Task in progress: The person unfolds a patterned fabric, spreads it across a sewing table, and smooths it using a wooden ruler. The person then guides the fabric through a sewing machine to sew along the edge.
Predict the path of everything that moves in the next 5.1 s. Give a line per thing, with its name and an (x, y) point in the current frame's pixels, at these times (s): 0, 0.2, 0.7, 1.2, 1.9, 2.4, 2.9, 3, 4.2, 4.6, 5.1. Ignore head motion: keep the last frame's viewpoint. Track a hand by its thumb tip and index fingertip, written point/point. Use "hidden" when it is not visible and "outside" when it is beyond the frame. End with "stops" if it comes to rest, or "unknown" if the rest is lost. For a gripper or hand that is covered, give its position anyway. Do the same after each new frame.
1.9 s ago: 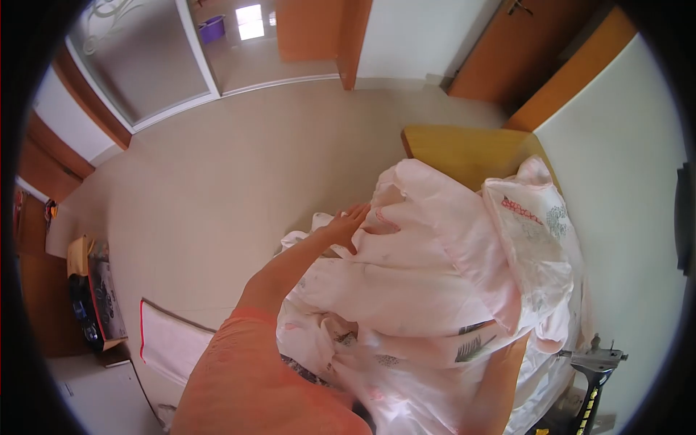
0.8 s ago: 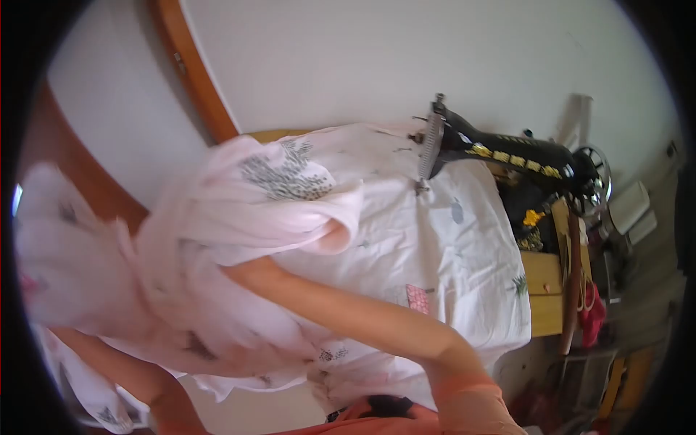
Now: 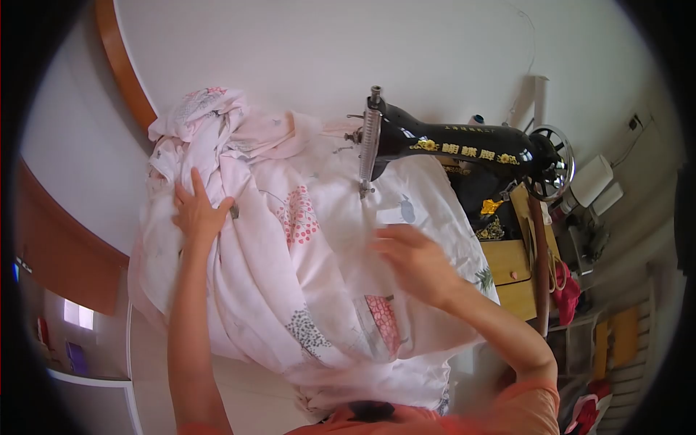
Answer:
pale pink patterned fabric: (310, 250) (307, 242) (304, 230) (302, 232) (291, 221) (296, 235) (310, 251) (307, 250) (299, 247) (256, 237) (287, 246)
left hand: (224, 200)/(198, 169) (214, 198)/(198, 166) (207, 164)/(214, 142) (204, 164)/(205, 138) (203, 135)/(213, 105) (220, 169)/(228, 140) (341, 226)/(344, 200) (348, 229)/(346, 202) (328, 189)/(323, 174) (260, 163)/(229, 136) (258, 162)/(245, 138)
right hand: (390, 262)/(377, 249) (464, 257)/(461, 243) (446, 306)/(450, 279) (396, 139)/(399, 135) (392, 146)/(396, 143) (403, 148)/(405, 146) (459, 245)/(467, 248) (452, 248)/(462, 251) (406, 161)/(408, 152) (405, 173)/(411, 167) (403, 180)/(411, 168)

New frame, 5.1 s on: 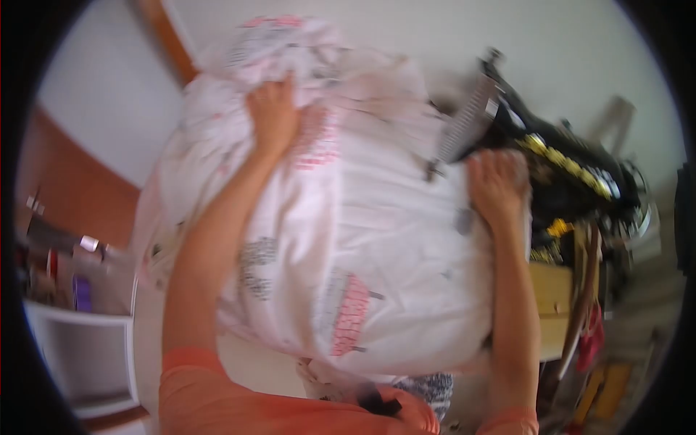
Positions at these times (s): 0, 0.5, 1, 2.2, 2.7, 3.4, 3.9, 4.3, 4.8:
pale pink patterned fabric: (321, 212) (350, 226) (396, 281) (414, 274) (395, 272) (406, 281) (379, 268) (367, 246) (349, 236)
left hand: (303, 106)/(291, 75) (287, 127)/(287, 85) (355, 371)/(358, 362) (335, 351)/(333, 357) (349, 361)/(349, 360) (495, 385)/(506, 377) (500, 378)/(501, 380) (506, 380)/(506, 382) (499, 378)/(498, 380)
right hand: (475, 165)/(485, 154) (525, 227)/(523, 215) (450, 370)/(456, 361) (503, 370)/(501, 374) (496, 373)/(497, 377) (510, 373)/(509, 372) (520, 340)/(527, 330) (536, 260)/(533, 250) (531, 254)/(530, 246)

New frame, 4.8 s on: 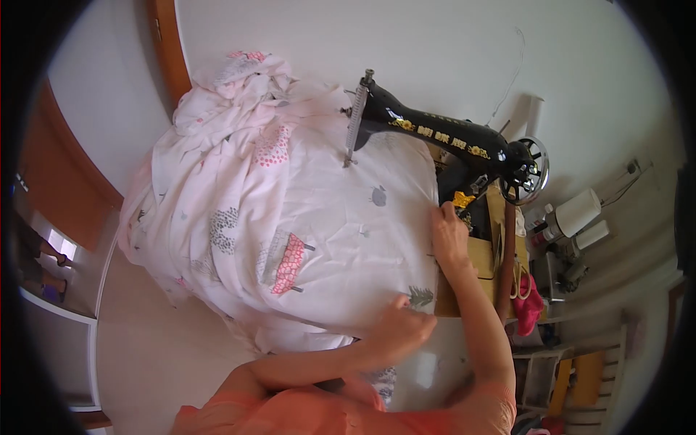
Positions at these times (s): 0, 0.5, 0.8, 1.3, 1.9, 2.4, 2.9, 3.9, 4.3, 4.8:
pale pink patterned fabric: (288, 207) (270, 195) (271, 195) (287, 199) (323, 203) (311, 204) (291, 205) (314, 205) (321, 207) (321, 206)
brown wooden ruler: (508, 266) (508, 266) (508, 266) (508, 266) (508, 266) (507, 268) (534, 288) (393, 275) (395, 278) (387, 274)
left hand: (425, 330)/(424, 330) (337, 225)/(319, 196) (311, 218)/(300, 201) (284, 155)/(282, 144) (348, 244)/(351, 217) (311, 286)/(313, 254) (312, 287)/(306, 254) (314, 287)/(312, 255) (315, 286)/(323, 259) (313, 288)/(313, 260)
right hand: (440, 225)/(438, 219) (402, 187)/(408, 173) (399, 187)/(407, 173) (395, 169)/(401, 158) (369, 256)/(383, 228) (504, 313)/(523, 300) (503, 347)/(518, 339) (460, 301)/(464, 281) (465, 299)/(467, 282) (456, 297)/(456, 280)

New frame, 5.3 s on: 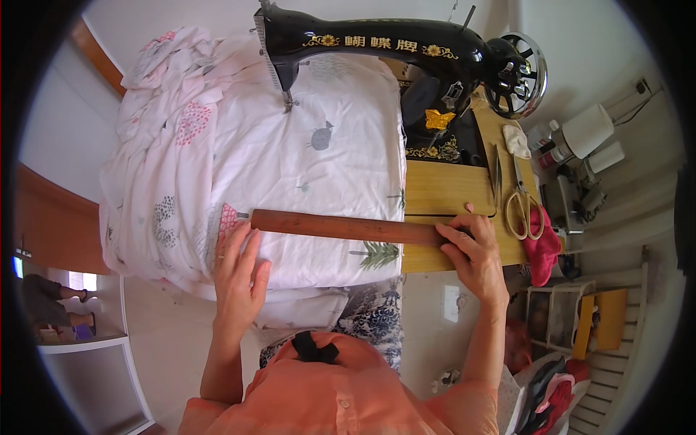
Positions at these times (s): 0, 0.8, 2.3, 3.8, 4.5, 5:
pale pink patterned fabric: (252, 169) (202, 171) (252, 177) (251, 173) (204, 183) (192, 192)
brown wooden ruler: (355, 228) (352, 228) (347, 252) (350, 252) (354, 252) (326, 248)
small pink tailor's chalk: (470, 207) (470, 207) (470, 207) (470, 207) (474, 216) (229, 235)
left hand: (261, 263)/(256, 233) (267, 267)/(254, 238) (262, 282)/(251, 251) (281, 290)/(283, 256) stops
right hand: (446, 248)/(442, 227) (445, 255)/(442, 233) (438, 274)/(436, 258) (442, 279)/(437, 259) (470, 206)/(470, 199) (236, 231)/(228, 229)

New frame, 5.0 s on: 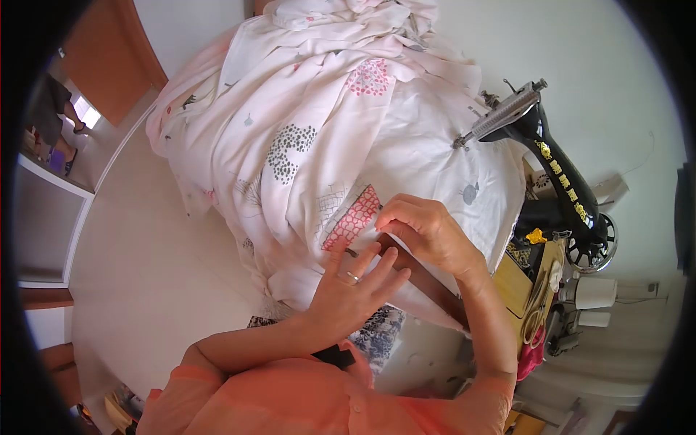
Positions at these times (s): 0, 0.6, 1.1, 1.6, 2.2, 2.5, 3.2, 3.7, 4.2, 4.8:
pale pink patterned fabric: (343, 147) (341, 144) (404, 170) (423, 228) (387, 175) (426, 187) (385, 168) (356, 155) (386, 161) (376, 163)
brown wooden ruler: (426, 281) (425, 282) (451, 298) (454, 304) (508, 311) (559, 349) (553, 321) (546, 298) (539, 308) (539, 308)
small pink tailor's chalk: (381, 228) (475, 281) (517, 305) (512, 331) stops
left hand: (379, 292)/(403, 272) (380, 291)/(403, 271) (376, 287)/(409, 270) (376, 290)/(410, 276) (360, 286)/(383, 266) (361, 277)/(382, 262) unknown
right hand: (390, 229)/(391, 225) (396, 238)/(386, 227) (517, 303)/(519, 301) (481, 341)/(497, 332) (499, 360)/(503, 359) (519, 381)/(531, 378) unknown

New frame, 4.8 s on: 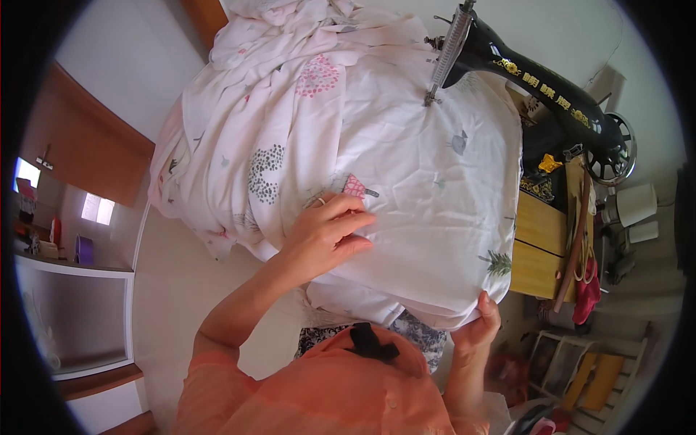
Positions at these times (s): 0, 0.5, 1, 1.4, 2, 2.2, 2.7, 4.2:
pale pink patterned fabric: (343, 152) (342, 151) (344, 151) (348, 144) (342, 134) (344, 120) (340, 129) (339, 144)
right hand: (485, 297)/(472, 267) (513, 267)/(502, 285) (517, 266)/(503, 274) (543, 256)/(527, 256) (510, 273)/(519, 270) (526, 245)/(533, 240) (508, 134)/(513, 132) (402, 250)/(401, 218)

